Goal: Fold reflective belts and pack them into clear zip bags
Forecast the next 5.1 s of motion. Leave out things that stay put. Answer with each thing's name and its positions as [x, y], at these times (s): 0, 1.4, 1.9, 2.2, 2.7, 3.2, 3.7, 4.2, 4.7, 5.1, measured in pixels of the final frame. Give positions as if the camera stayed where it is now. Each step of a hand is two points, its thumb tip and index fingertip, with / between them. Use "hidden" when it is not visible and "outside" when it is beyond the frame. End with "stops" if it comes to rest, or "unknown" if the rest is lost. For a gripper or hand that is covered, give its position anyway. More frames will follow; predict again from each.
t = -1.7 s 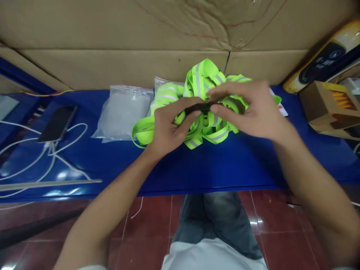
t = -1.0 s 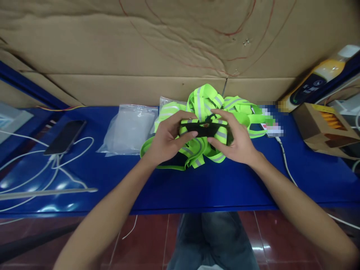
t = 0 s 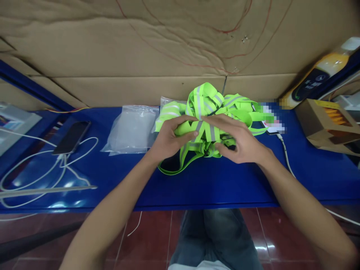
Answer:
neon green reflective belt: [200, 135] [202, 137] [200, 134] [195, 135] [199, 125] [202, 124] [209, 117] [206, 124] [215, 120] [207, 123]
left hand: [202, 134]/[199, 122] [208, 142]/[199, 110] [197, 139]/[194, 107] [181, 116]/[179, 128] [201, 129]/[196, 127] [194, 116]/[173, 138] [192, 126]/[172, 137] [186, 132]/[167, 139] [182, 129]/[175, 137] [185, 116]/[183, 96]
right hand: [214, 141]/[201, 117] [216, 138]/[209, 126] [218, 132]/[212, 120] [207, 139]/[210, 129] [214, 124]/[216, 121] [217, 125]/[213, 117] [227, 113]/[227, 109] [229, 109]/[225, 110] [246, 102]/[246, 111] [229, 111]/[227, 109]

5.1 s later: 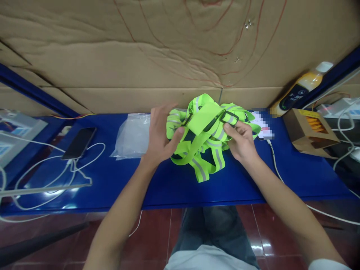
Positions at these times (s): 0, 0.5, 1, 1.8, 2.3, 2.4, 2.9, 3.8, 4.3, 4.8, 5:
neon green reflective belt: [205, 133] [200, 138] [202, 138] [201, 144] [202, 142] [201, 142] [201, 144] [204, 143] [204, 141] [198, 150] [198, 148]
left hand: [187, 129]/[185, 111] [201, 141]/[197, 129] [173, 122]/[193, 119] [197, 147]/[198, 129] [195, 141]/[196, 125] [199, 147]/[196, 122] [199, 142]/[198, 123] [206, 150]/[206, 135] [206, 147]/[199, 124] [199, 147]/[199, 137] [202, 152]/[198, 141]
right hand: [222, 124]/[222, 122] [219, 128]/[217, 124] [216, 133]/[215, 126] [205, 144]/[208, 128] [212, 138]/[200, 132] [216, 137]/[202, 128] [209, 146]/[198, 126] [202, 151]/[197, 127] [212, 144]/[205, 131] [207, 151]/[198, 153] [209, 150]/[198, 146]

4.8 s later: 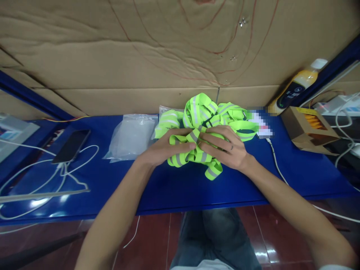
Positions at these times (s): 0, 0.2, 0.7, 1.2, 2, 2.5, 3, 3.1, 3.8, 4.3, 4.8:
neon green reflective belt: [196, 149] [196, 147] [204, 143] [206, 144] [198, 140] [201, 140] [206, 142] [206, 142] [206, 140] [218, 133] [222, 130]
clear zip bag: [132, 137] [132, 137] [132, 137] [132, 137] [132, 137] [132, 137] [132, 137] [132, 137] [134, 129] [161, 114] [180, 138]
left hand: [197, 145]/[196, 136] [200, 150]/[195, 140] [203, 152]/[209, 139] [203, 147]/[206, 128] [200, 146]/[196, 124] [206, 151]/[195, 126] [212, 156]/[198, 123] [212, 154]/[201, 122] [151, 128]/[123, 113] [171, 124]/[156, 97] [206, 157]/[195, 111]
right hand: [206, 150]/[195, 151] [208, 149]/[195, 144] [208, 152]/[200, 138] [209, 148]/[200, 140] [205, 159]/[196, 133] [202, 144]/[207, 126] [200, 150]/[197, 133] [201, 146]/[197, 131] [204, 144]/[202, 126] [218, 137]/[213, 115] [215, 135]/[221, 122]

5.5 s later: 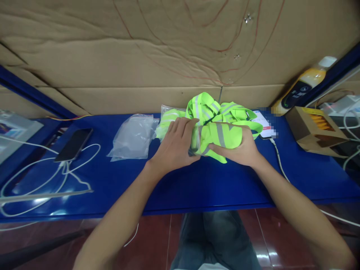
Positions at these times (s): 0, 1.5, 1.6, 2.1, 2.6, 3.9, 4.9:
neon green reflective belt: [217, 140] [212, 142] [212, 143] [208, 138] [208, 136] [206, 145] [208, 150]
clear zip bag: [180, 140] [177, 144] [176, 144] [171, 143] [172, 144] [179, 144] [179, 148]
left hand: [200, 152]/[200, 122] [211, 152]/[205, 125] [209, 149]/[203, 120] [214, 149]/[189, 107] [213, 145]/[192, 109] [204, 146]/[201, 123] [203, 148]/[203, 124]
right hand: [209, 148]/[211, 130] [208, 142]/[209, 129] [209, 140]/[211, 130] [199, 159]/[203, 133] [200, 148]/[205, 131] [211, 138]/[204, 138] [205, 149]/[198, 143]

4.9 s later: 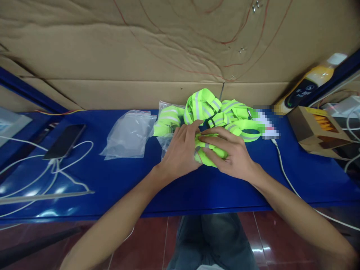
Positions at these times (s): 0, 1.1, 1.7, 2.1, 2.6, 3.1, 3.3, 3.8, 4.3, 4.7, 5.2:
neon green reflective belt: [209, 150] [206, 144] [207, 148] [207, 150] [207, 143] [210, 142] [208, 143] [203, 136] [201, 142] [201, 142] [194, 139]
clear zip bag: [177, 148] [176, 143] [176, 146] [176, 145] [174, 139] [175, 138] [174, 139] [172, 135] [173, 139] [180, 142] [177, 139]
left hand: [203, 148]/[204, 123] [205, 146]/[206, 118] [203, 151]/[204, 136] [209, 153]/[211, 126] [202, 148]/[200, 123] [203, 146]/[200, 127] [201, 145]/[201, 130] [202, 144]/[194, 123] [201, 146]/[200, 128] [202, 146]/[202, 131] [200, 143]/[197, 127]
right hand: [205, 150]/[198, 143] [205, 144]/[197, 134] [205, 151]/[198, 145] [203, 148]/[195, 138] [205, 141]/[199, 126] [206, 142]/[209, 128] [204, 144]/[203, 136] [204, 144]/[209, 123] [202, 143]/[217, 153] [200, 146]/[209, 146] [200, 146]/[199, 152]

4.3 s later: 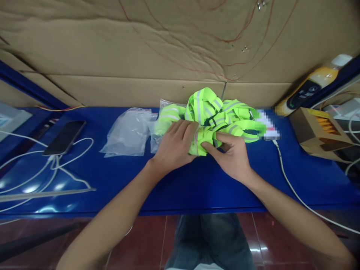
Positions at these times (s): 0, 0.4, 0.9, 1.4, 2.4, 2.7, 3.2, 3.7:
neon green reflective belt: [202, 141] [202, 141] [195, 138] [175, 146] [199, 135] [203, 148] [199, 149] [196, 148]
clear zip bag: [173, 138] [180, 141] [178, 138] [175, 145] [200, 134] [202, 148] [197, 147] [196, 146]
left hand: [201, 145]/[201, 127] [203, 145]/[204, 130] [201, 142]/[199, 126] [197, 147]/[205, 139] [212, 152]/[201, 104] [209, 148]/[208, 129] [206, 129]/[206, 126] [199, 126]/[201, 129]
right hand: [203, 142]/[218, 153] [201, 146]/[210, 146] [201, 145]/[199, 151] [194, 148]/[207, 161] [210, 137]/[207, 130] [220, 130]/[215, 127] [214, 133]/[214, 131] [200, 137]/[201, 125]

